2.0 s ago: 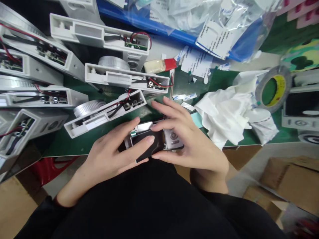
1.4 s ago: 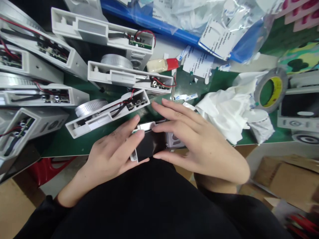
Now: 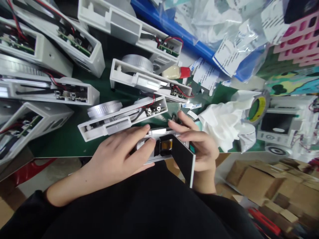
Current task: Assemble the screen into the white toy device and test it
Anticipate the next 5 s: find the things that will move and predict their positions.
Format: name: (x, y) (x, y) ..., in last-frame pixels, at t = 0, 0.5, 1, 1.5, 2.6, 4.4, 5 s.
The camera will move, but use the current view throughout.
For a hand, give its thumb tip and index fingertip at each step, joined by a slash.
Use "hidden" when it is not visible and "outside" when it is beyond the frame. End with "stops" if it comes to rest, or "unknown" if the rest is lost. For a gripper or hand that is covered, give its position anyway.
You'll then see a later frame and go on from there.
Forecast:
white toy camera body: (162, 145) (169, 144) (166, 143) (165, 143) (166, 143) (168, 143) (169, 144)
black LCD screen: (183, 159) (205, 153) (202, 135) (202, 135) (202, 135) (213, 164) (206, 168)
left hand: (153, 154)/(150, 141) (150, 156)/(155, 137) (151, 156)/(157, 137) (151, 157)/(157, 135) (156, 158)/(155, 136) (150, 153)/(166, 142) (150, 152)/(165, 142)
right hand: (171, 161)/(177, 140) (186, 160)/(194, 129) (203, 152)/(232, 129) (172, 169)/(166, 147) (179, 175)/(165, 145) (195, 172)/(209, 129) (186, 182)/(195, 144)

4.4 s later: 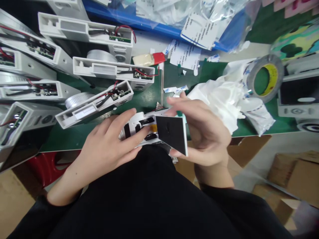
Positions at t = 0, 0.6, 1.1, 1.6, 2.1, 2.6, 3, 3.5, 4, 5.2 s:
white toy camera body: (150, 129) (150, 129) (151, 130) (146, 132) (142, 130) (147, 129) (147, 132) (152, 146) (147, 157) (151, 156)
black LCD screen: (172, 133) (159, 136) (144, 138) (139, 136) (139, 134) (139, 132) (141, 139) (144, 158) (137, 165) (142, 163)
left hand: (135, 141)/(146, 128) (134, 140)/(146, 127) (140, 143)/(144, 128) (135, 145)/(133, 123) (133, 145)/(135, 126) (132, 145)/(134, 125) (123, 140)/(137, 132) (126, 152)/(142, 165) (134, 164)/(125, 132) (130, 172)/(125, 133)
right hand: (166, 148)/(164, 102) (157, 158)/(146, 116) (146, 155)/(138, 123) (139, 150)/(136, 121) (137, 148)/(133, 122) (155, 136)/(157, 101) (157, 146)/(168, 111) (149, 154)/(169, 128) (167, 168)/(164, 122) (151, 153)/(162, 131)

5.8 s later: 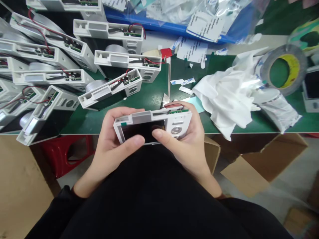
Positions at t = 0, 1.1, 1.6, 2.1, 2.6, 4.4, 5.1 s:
white toy camera body: (152, 127) (150, 122) (143, 119) (141, 118) (141, 116) (145, 113) (145, 113)
black LCD screen: (143, 132) (143, 127) (136, 123) (134, 122) (134, 120) (139, 116) (139, 116)
black-framed clear screen cover: (194, 104) (194, 104) (194, 104) (194, 104) (194, 104) (169, 177) (131, 180)
left hand: (143, 135)/(134, 114) (140, 140)/(122, 103) (133, 135)/(125, 102) (132, 130)/(126, 103) (129, 125)/(122, 99) (131, 225)/(130, 155) (139, 212)/(147, 146)
right hand: (150, 130)/(166, 109) (157, 118)/(161, 98) (179, 110)/(174, 97) (144, 134)/(136, 113) (178, 119)/(171, 114) (179, 167)/(145, 176) (126, 189)/(130, 163)

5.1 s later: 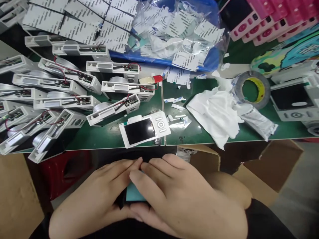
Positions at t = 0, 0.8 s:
black-framed clear screen cover: (136, 193) (144, 186)
left hand: (144, 225)/(148, 159) (136, 204)/(155, 172)
right hand: (131, 200)/(133, 175) (154, 181)/(151, 173)

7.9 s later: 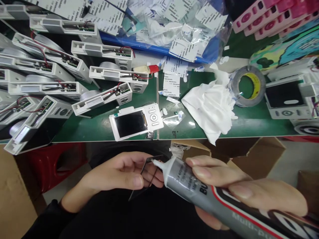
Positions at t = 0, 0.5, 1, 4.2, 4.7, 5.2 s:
left hand: (145, 182)/(162, 165) (140, 183)/(163, 163) (142, 183)/(163, 162) (134, 184)/(162, 159) (136, 185)/(163, 162) (135, 174)/(165, 161)

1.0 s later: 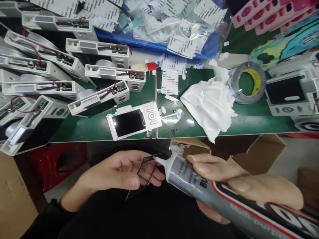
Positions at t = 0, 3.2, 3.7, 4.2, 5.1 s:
silver glue tube: (232, 202) hidden hidden hidden (239, 143)
left hand: (138, 183)/(161, 162) (130, 185)/(159, 159) (132, 185)/(161, 161) (131, 174)/(163, 160) (144, 172)/(169, 169)

